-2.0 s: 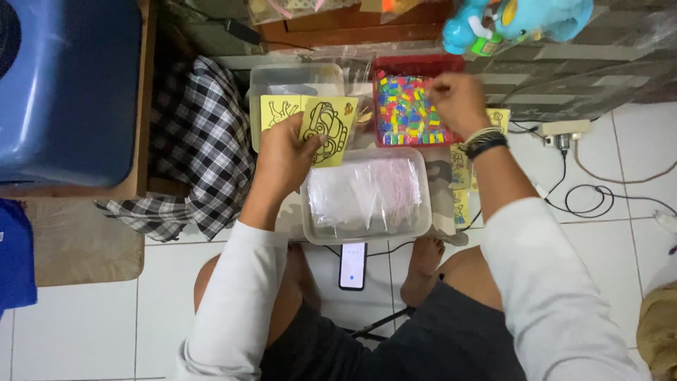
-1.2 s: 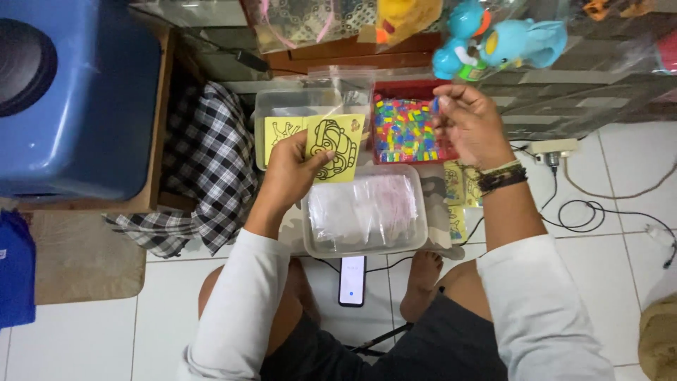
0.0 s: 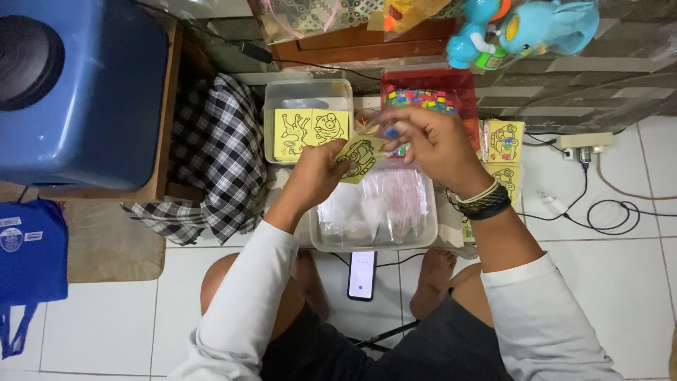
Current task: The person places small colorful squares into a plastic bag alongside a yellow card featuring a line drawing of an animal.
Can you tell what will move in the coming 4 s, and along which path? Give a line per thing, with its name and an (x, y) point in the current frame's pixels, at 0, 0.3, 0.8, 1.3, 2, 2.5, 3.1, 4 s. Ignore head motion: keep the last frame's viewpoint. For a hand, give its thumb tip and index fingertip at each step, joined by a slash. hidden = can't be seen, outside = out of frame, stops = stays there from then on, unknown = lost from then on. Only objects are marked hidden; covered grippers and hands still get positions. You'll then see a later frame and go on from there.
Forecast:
yellow card with car drawing: (360, 158) (363, 160) (365, 166) (366, 169) (369, 170) (370, 167) (359, 161) (293, 128)
clear plastic bag: (364, 148) (369, 149) (371, 153) (374, 159) (377, 156) (375, 153) (363, 147) (294, 108)
bunch of small colorful squares: (392, 133) (391, 142) (397, 143) (391, 147) (382, 152) (374, 161) (367, 176) (305, 142)
left hand: (350, 167)/(352, 153) (348, 169)/(354, 154) (352, 174)/(359, 159) (354, 174)/(360, 161) (365, 181)/(367, 169) (370, 177)/(369, 168) (355, 163)/(358, 154) (289, 128)/(290, 116)
right hand: (401, 126)/(383, 117) (397, 137)/(391, 133) (402, 133)/(396, 123) (398, 155)/(391, 148) (395, 139)/(384, 135) (383, 140)/(379, 140) (371, 132)/(375, 131) (372, 125)/(372, 117)

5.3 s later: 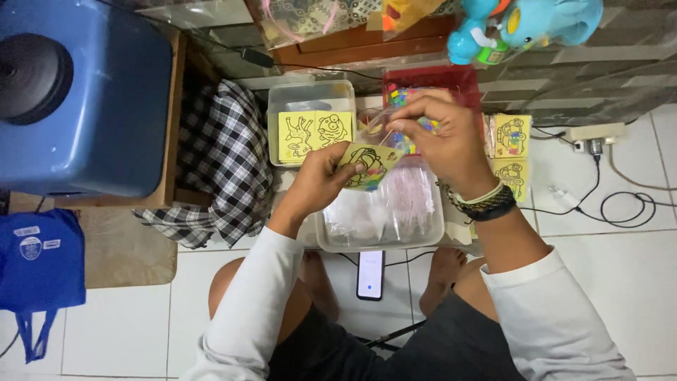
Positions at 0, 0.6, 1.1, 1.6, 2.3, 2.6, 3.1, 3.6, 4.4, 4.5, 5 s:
yellow card with car drawing: (369, 166) (370, 168) (363, 164) (359, 158) (360, 156) (361, 163) (352, 161) (358, 160) (362, 163) (361, 163) (352, 155)
clear plastic bag: (374, 151) (372, 154) (366, 148) (361, 139) (360, 139) (360, 147) (352, 145) (359, 143) (364, 145) (362, 145) (352, 145)
wooden toothpick: (386, 138) (378, 144) hidden hidden (376, 175) (377, 182) (372, 181) (368, 179) (375, 183) (374, 184) (368, 173)
left hand: (361, 172)/(359, 167) (365, 170)/(367, 164) (361, 161)/(361, 155) (354, 158)/(360, 147) (356, 155)/(356, 147) (355, 142)/(356, 130) (336, 129)/(346, 125) (337, 135)/(307, 85) (347, 147)/(349, 125) (347, 146)/(349, 122) (339, 140)/(340, 116)
right hand: (390, 127)/(394, 119) (379, 133)/(381, 122) (371, 144)/(369, 132) (379, 142)/(382, 129) (384, 125)/(385, 113) (384, 125)/(387, 126) (384, 124)/(381, 134) (386, 119)/(383, 133) (391, 117)/(386, 126) (392, 116)/(388, 125) (378, 128)/(383, 101)

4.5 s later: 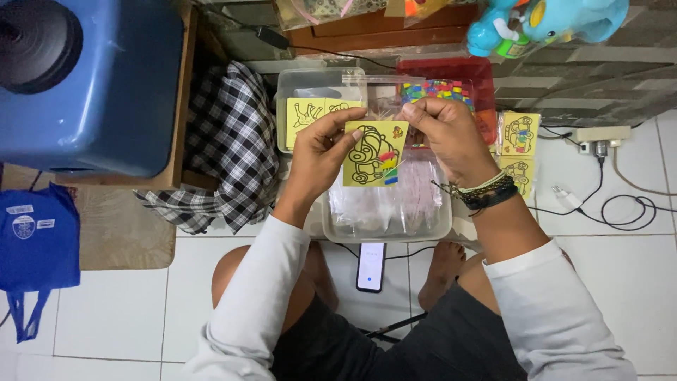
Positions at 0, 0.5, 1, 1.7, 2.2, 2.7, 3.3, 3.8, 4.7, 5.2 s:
yellow card with car drawing: (373, 153) (365, 144) (365, 143) (374, 146) (386, 135) (539, 143) (473, 226) (468, 223) hidden hidden
clear plastic bag: (376, 134) (366, 134) (365, 139) (374, 145) (386, 135) (539, 143) (473, 226) (468, 223) hidden hidden
bunch of small colorful squares: (388, 168) (381, 157) (381, 154) (392, 158) (406, 148) (564, 160) (482, 235) (479, 231) hidden hidden
wooden toothpick: (386, 175) (381, 164) (385, 163) (392, 163) (407, 153) hidden hidden hidden hidden hidden
left hand: (360, 135)/(364, 110) (352, 128)/(355, 103) (349, 132)/(355, 117) (352, 141)/(354, 130) (361, 125)/(356, 119) (389, 138)/(388, 133) (377, 148)/(375, 144) (366, 155)/(365, 150) (363, 200)/(368, 189) (360, 199)/(364, 196)
right hand: (408, 106)/(403, 115) (393, 117)/(400, 89) (393, 129)/(393, 112) (398, 115)/(401, 111) (409, 117)/(419, 110) (579, 138)/(592, 128) (487, 224)/(489, 220) (494, 219)/(496, 219) (416, 168)/(413, 163) (406, 197)/(400, 180)

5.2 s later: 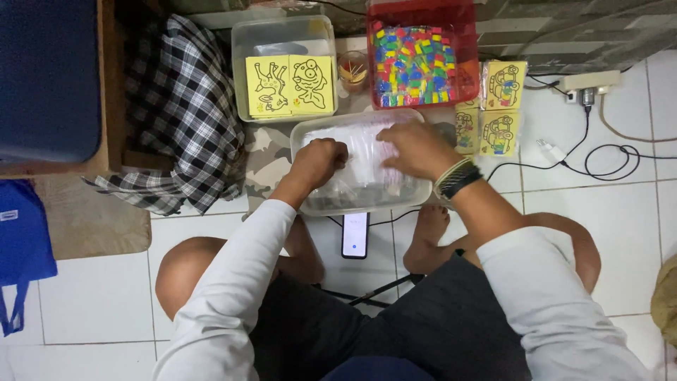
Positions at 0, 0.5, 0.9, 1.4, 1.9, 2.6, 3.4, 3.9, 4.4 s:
clear plastic bag: (365, 159) (362, 155) (369, 145) (365, 148) (348, 113) (243, 55) (179, 55) (204, 50) (311, 117)
yellow card with fish drawing: (311, 85) (311, 85) (311, 85) (311, 85) (311, 85) (311, 85) (305, 74) (319, 88) (402, 49)
left hand: (339, 167)/(343, 163) (333, 163)/(336, 160) (330, 168)/(336, 162) (366, 162)/(376, 159) (344, 124)/(341, 112) (242, 71)/(240, 54) (193, 64)/(184, 47) (215, 68)/(211, 48) (306, 118)/(308, 108)
right hand: (387, 162)/(380, 143) (392, 150)/(389, 152) (397, 117)/(391, 117) (362, 124)/(358, 129) (353, 138)/(350, 103) (332, 72)/(330, 62) (294, 113)/(279, 64) (326, 82)/(324, 70) (431, 59)/(442, 57)

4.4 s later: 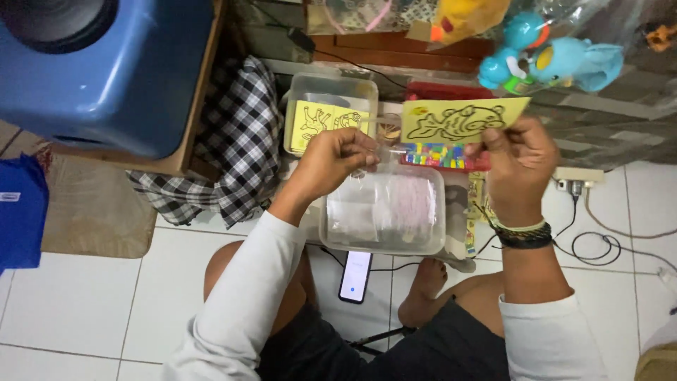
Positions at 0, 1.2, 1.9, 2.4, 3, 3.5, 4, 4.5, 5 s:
clear plastic bag: (379, 161) (394, 173) (394, 174) (396, 166) (404, 157) (406, 167) (391, 146) (387, 141) (385, 135)
yellow card with fish drawing: (461, 121) (419, 153) (387, 187) (387, 180) (398, 171) (395, 182) (382, 162) (379, 156) (376, 152)
left hand: (370, 161)/(374, 153) (389, 172)/(394, 161) (397, 162)/(403, 145) (395, 158)/(400, 138) (393, 176)/(397, 157) (394, 179)/(395, 168) (376, 162)/(370, 154) (377, 154)/(365, 155) (372, 152)/(361, 151)
right hand: (487, 132)/(497, 132) (452, 142)/(448, 139) (405, 179)/(405, 157) (424, 158)/(438, 134) (431, 153)/(435, 142) (424, 165)/(423, 161) (475, 127)/(476, 127) (463, 154)/(456, 138) (483, 134)/(472, 122)

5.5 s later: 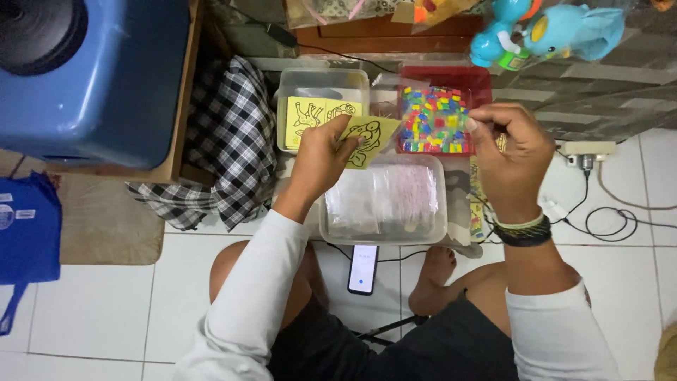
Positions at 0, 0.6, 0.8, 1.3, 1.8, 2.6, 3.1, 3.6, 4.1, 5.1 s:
clear plastic bag: (374, 127) (397, 147) (399, 153) (394, 151) (396, 142) (380, 134) (333, 95) (326, 93) (375, 128) (391, 161)
yellow card with fish drawing: (366, 141) (384, 157) (388, 163) (388, 164) (390, 161) (376, 145) (329, 114) (323, 114) (367, 143) (386, 172)
bunch of small colorful squares: (465, 125) (423, 139) (416, 147) (394, 169) (396, 166) (369, 162) (332, 139) (324, 139) (355, 163) (376, 194)
wooden toothpick: hidden hidden hidden hidden hidden hidden (381, 117) (382, 105) (438, 126) hidden
left hand: (357, 143)/(349, 134) (371, 160)/(375, 148) (375, 170)/(381, 153) (384, 166)/(384, 153) (380, 152)/(386, 152) (360, 145)/(359, 145) (313, 115)/(317, 105) (305, 109)/(312, 104) (350, 143)/(347, 138) (375, 165)/(380, 162)
right hand: (467, 127)/(473, 118) (433, 135)/(430, 135) (422, 141)/(423, 135) (416, 140)/(416, 124) (422, 144)/(427, 126) (429, 118)/(430, 120) (388, 117)/(386, 111) (392, 107)/(387, 104) (450, 136)/(463, 127) (406, 149)/(404, 150)

